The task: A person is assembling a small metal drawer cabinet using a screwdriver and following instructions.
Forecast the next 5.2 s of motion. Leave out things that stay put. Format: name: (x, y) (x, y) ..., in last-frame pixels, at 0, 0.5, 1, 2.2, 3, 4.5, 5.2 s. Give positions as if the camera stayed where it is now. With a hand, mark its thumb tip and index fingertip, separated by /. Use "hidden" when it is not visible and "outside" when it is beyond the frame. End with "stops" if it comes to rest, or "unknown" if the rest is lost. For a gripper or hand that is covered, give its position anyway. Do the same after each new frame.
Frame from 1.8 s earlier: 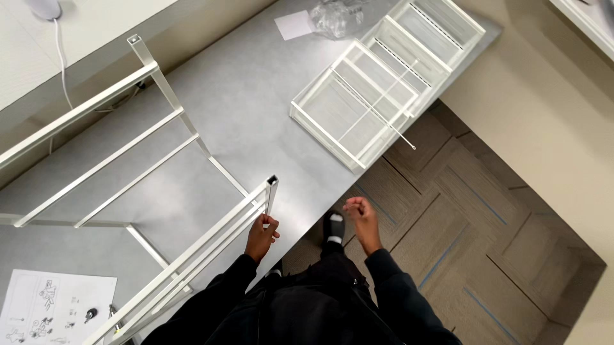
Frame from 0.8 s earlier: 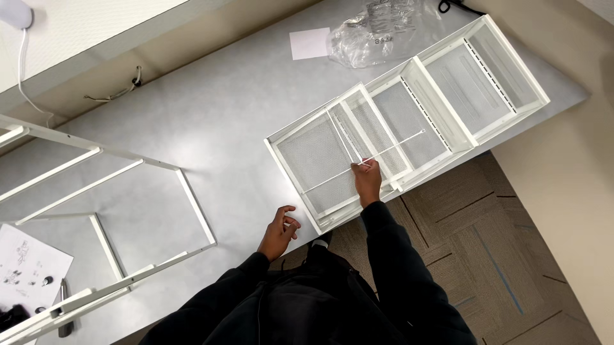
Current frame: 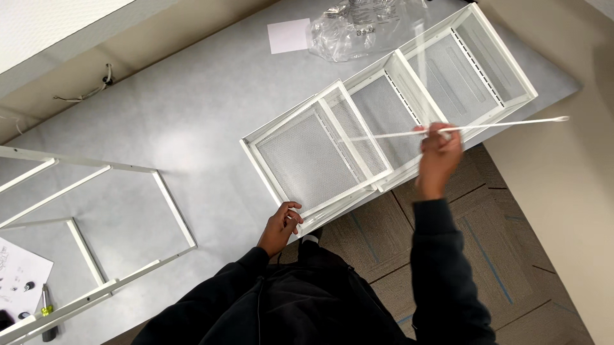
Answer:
white wire cross brace: (429, 131) (439, 108) (414, 116) (400, 119) stops
white mesh top panel: (317, 152) (317, 152) (317, 152) (341, 136) (290, 165) outside outside
left hand: (295, 218)/(300, 208) (293, 216)/(299, 207) (293, 215)/(299, 206) (267, 199)/(261, 184) (192, 192)/(182, 182) outside outside
right hand: (430, 131)/(428, 124) (447, 104)/(447, 98) (409, 116)/(412, 111) (411, 128)/(405, 135) (387, 119)/(397, 95) (7, 233)/outside outside

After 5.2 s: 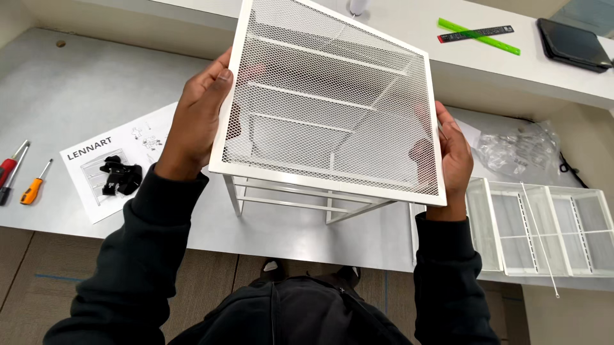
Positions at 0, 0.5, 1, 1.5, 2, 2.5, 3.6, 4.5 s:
left hand: (233, 70)/(248, 46) (240, 60)/(253, 36) (237, 62)/(246, 38) (225, 88)/(228, 58) (224, 101)/(231, 73) (227, 102)/(233, 71) (206, 165)/(210, 141) (254, 261)/(255, 252)
right hand: (448, 123)/(433, 102) (442, 118)/(435, 99) (435, 117)/(432, 94) (438, 118)/(431, 98) (438, 138)/(436, 117) (436, 156)/(435, 134) (449, 195)/(433, 176) (328, 257)/(319, 252)

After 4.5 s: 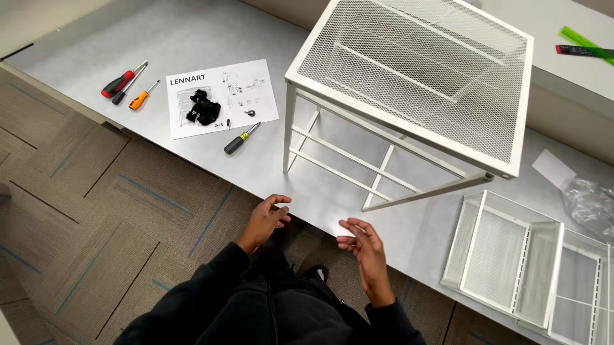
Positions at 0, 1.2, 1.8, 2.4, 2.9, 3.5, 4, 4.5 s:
black and yellow-green screwdriver: (243, 138) (239, 127) (233, 122) (237, 126) (240, 133) (223, 103) (219, 80) (200, 54)
left hand: (288, 207)/(292, 202) (251, 158)/(245, 149) (253, 162)/(259, 162) (255, 113)/(248, 111) (253, 118)/(252, 114) (263, 113)/(262, 109) (263, 99)/(263, 97) (264, 102)/(268, 100)
right hand: (357, 228)/(349, 221) (232, 163)/(232, 166) (254, 163)/(256, 168) (251, 176)/(255, 174) (253, 184)/(258, 181) (247, 166)/(254, 162) (248, 155)/(255, 147) (241, 134)/(267, 127)

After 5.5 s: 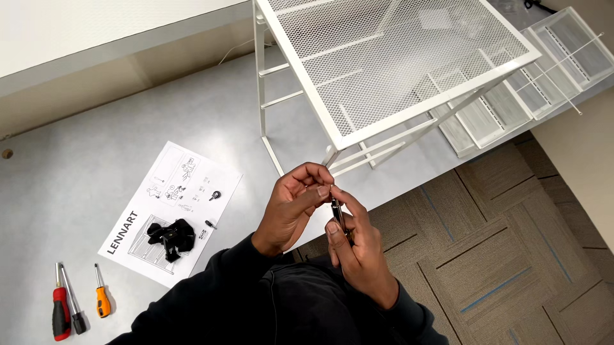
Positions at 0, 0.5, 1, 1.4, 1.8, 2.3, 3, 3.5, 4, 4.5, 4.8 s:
black and yellow-green screwdriver: (341, 222) (352, 224) (355, 210) (359, 202) (367, 219) (378, 221) (375, 214) (367, 214) (367, 213) (357, 195) (353, 195)
small metal screw: (332, 189) (345, 193) (346, 169) (345, 150) (347, 151) (346, 153) (345, 145) (341, 143) (341, 143) (324, 129) (322, 130)
left hand: (329, 188)/(328, 181) (328, 164)/(318, 135) (337, 151)/(329, 123) (333, 150)/(326, 124) (331, 150)/(324, 127) (337, 162)/(334, 129) (334, 168)/(334, 127) (334, 167)/(325, 109) (355, 182)/(346, 100) (341, 168)/(316, 89) (325, 149)/(305, 92)
right hand: (332, 224)/(333, 189) (347, 233)/(349, 194) (355, 212)/(354, 170) (357, 194)/(354, 151) (361, 191)/(350, 150) (357, 191)/(343, 150) (361, 179)/(345, 146) (356, 176)/(346, 140) (363, 165)/(342, 140) (376, 195)/(347, 171) (348, 227)/(361, 188)

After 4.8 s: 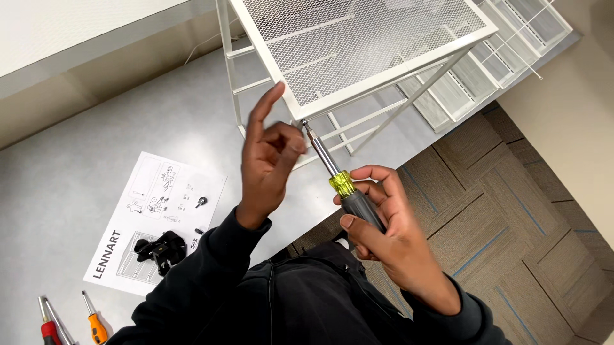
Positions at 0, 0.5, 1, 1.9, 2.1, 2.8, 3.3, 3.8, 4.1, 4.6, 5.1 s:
black and yellow-green screwdriver: (343, 185) (347, 189) (362, 196) (379, 208) (381, 206) (374, 209) stops
small metal screw: (304, 123) (306, 126) (320, 136) (334, 148) stops
left hand: (310, 142)/(282, 85) (301, 129)/(295, 91) (314, 137)/(313, 104) (329, 153)/(332, 129) (331, 152)/(336, 127) (331, 152)/(342, 126) stops
right hand: (343, 218)/(350, 177) (349, 221)/(359, 189) (361, 230)/(378, 201) (383, 229)/(387, 228) (385, 230)/(387, 229) (366, 236)/(391, 210) (372, 249)/(387, 210) (374, 239)/(397, 218) (376, 239)/(381, 220) (379, 234)/(397, 218) (405, 225)/(377, 224)

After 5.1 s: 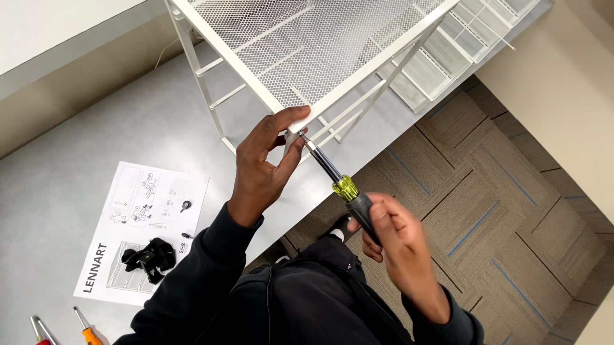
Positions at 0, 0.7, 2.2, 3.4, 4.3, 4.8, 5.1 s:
right hand: (379, 206)/(355, 208) (373, 207)/(352, 209) (372, 206)/(351, 204) (349, 223)/(347, 208) (360, 207)/(335, 219) (348, 226)/(344, 213) (371, 203)/(343, 213)

